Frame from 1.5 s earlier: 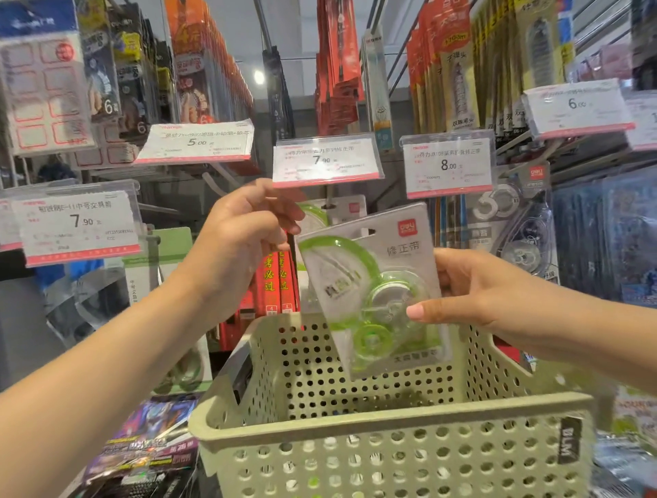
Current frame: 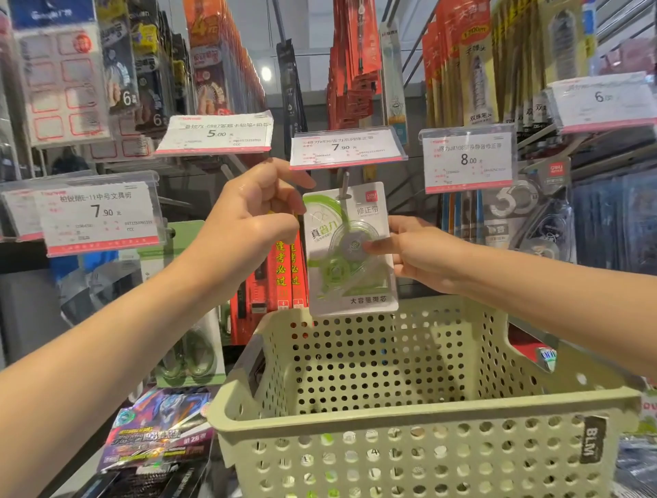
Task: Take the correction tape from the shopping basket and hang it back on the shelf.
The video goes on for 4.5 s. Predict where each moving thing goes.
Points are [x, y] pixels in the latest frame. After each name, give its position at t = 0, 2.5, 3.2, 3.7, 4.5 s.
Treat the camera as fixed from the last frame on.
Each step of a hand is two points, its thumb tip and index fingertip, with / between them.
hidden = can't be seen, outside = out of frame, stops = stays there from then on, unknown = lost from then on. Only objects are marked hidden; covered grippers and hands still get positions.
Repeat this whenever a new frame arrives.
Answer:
green correction tape pack: hidden hidden [312, 363] [325, 332] [367, 305]
7.90 price tag holder: [347, 148] [346, 163] stops
left hand: [292, 233]/[318, 189] [268, 338]/[277, 338] [298, 297]/[285, 289] [288, 291]/[282, 275] [334, 218]/[314, 215]
right hand: [356, 251]/[354, 228] [318, 418]/[308, 413] [331, 386]/[297, 333] [346, 321]/[342, 253] [377, 304]/[365, 282]

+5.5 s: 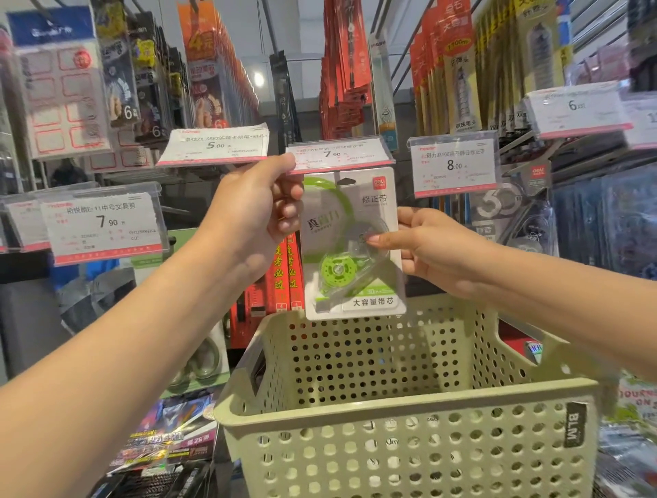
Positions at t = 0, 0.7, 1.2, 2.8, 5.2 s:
left hand: [297, 159]/[292, 175] [300, 171]/[293, 185] [294, 174]/[300, 194] [268, 335]/[279, 327] unknown
right hand: [365, 247]/[355, 225] [350, 250]/[348, 232] [346, 246]/[363, 226] unknown

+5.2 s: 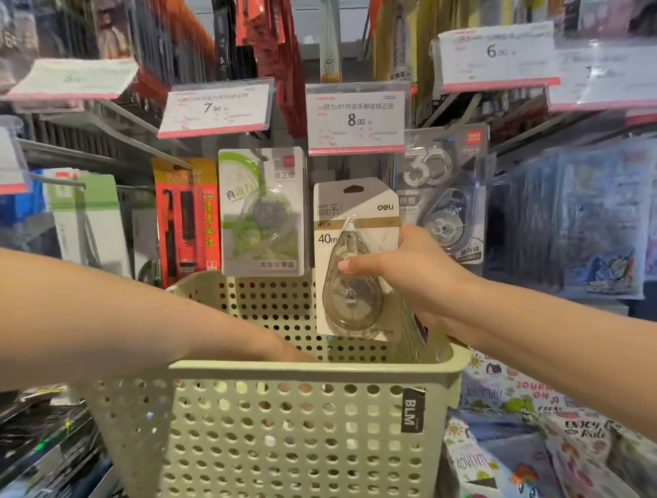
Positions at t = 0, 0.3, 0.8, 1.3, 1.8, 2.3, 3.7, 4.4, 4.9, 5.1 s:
beige Deli 40m correction tape pack: [356, 261] [360, 259] [363, 249] [372, 244] [357, 291] [381, 281] [390, 260] [412, 219] [396, 238] [383, 244]
gray correction tape pack: hidden hidden hidden [309, 332] [289, 324] [307, 311] [253, 270] [251, 259] [273, 236] [270, 238]
8.00 price tag holder: [356, 119] [356, 119] [356, 119] [356, 119] [356, 119] [356, 119] [356, 119] [356, 119] [362, 96] [362, 97]
right hand: [337, 269]/[341, 241] [340, 267]/[344, 238] [345, 258]/[349, 228] [361, 226]/[357, 218] [338, 259]/[316, 257] [359, 257]/[346, 257] [383, 242]/[364, 231] [413, 229]/[394, 202] [392, 233]/[379, 212] [376, 230]/[364, 207]

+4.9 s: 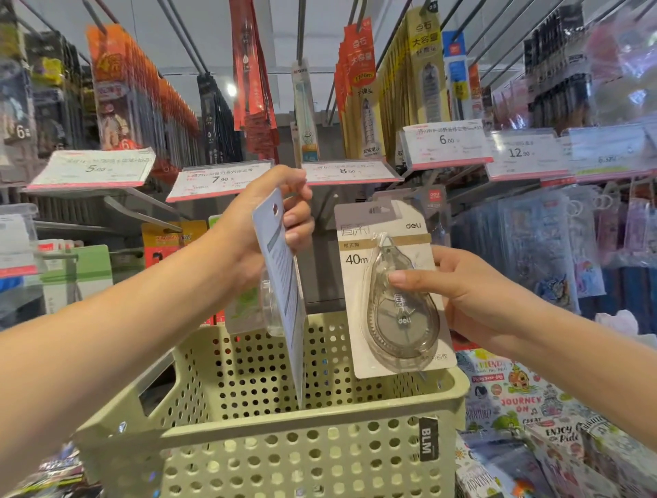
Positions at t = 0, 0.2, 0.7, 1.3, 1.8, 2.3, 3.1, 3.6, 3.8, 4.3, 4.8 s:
beige Deli 40m correction tape pack: [394, 287] [382, 293] [354, 262] [350, 269] [341, 268] [339, 268] [341, 222] [341, 222] [341, 222] hidden hidden
gray correction tape pack: [282, 293] [279, 294] [276, 292] [279, 295] [280, 297] [290, 309] [326, 302] [359, 302] [353, 304] [338, 263] [341, 258]
8.00 price tag holder: [349, 171] [349, 172] [349, 171] [349, 175] [349, 177] [347, 186] [349, 185] [348, 184] [349, 182] [350, 177] [351, 176]
left hand: [308, 177]/[306, 200] [309, 180]/[305, 199] [310, 183]/[304, 199] [311, 185]/[305, 203] [313, 189]/[307, 207] [320, 206]/[315, 223] [314, 196]/[317, 198] [309, 200]/[312, 208] [308, 196]/[311, 205] [309, 189]/[317, 199] [309, 190]/[318, 204]
right hand: [391, 284]/[374, 265] [377, 282]/[359, 261] [343, 251]/[341, 230] [339, 262]/[349, 238] [316, 262]/[335, 263] [349, 293]/[359, 279] [318, 335]/[310, 315] [366, 322]/[356, 303] [365, 312]/[353, 295] [354, 262]/[351, 236] [361, 262]/[356, 235]

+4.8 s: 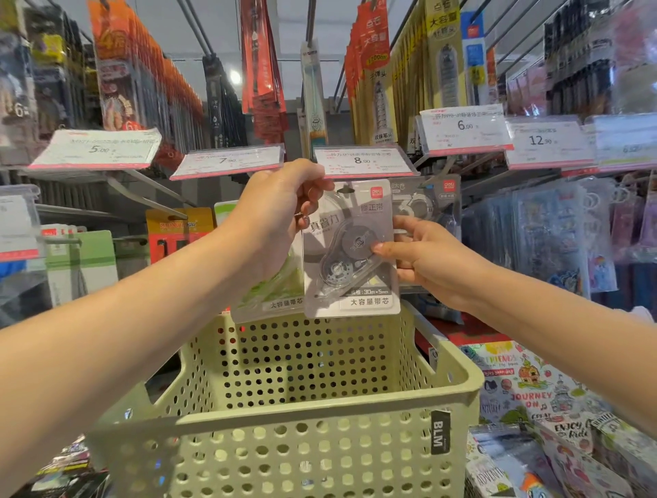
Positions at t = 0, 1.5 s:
8.00 price tag holder: [364, 161] [355, 176]
left hand: [320, 176]/[330, 191] [322, 213]/[332, 224]
right hand: [370, 252]/[366, 225] [362, 263]/[365, 248]

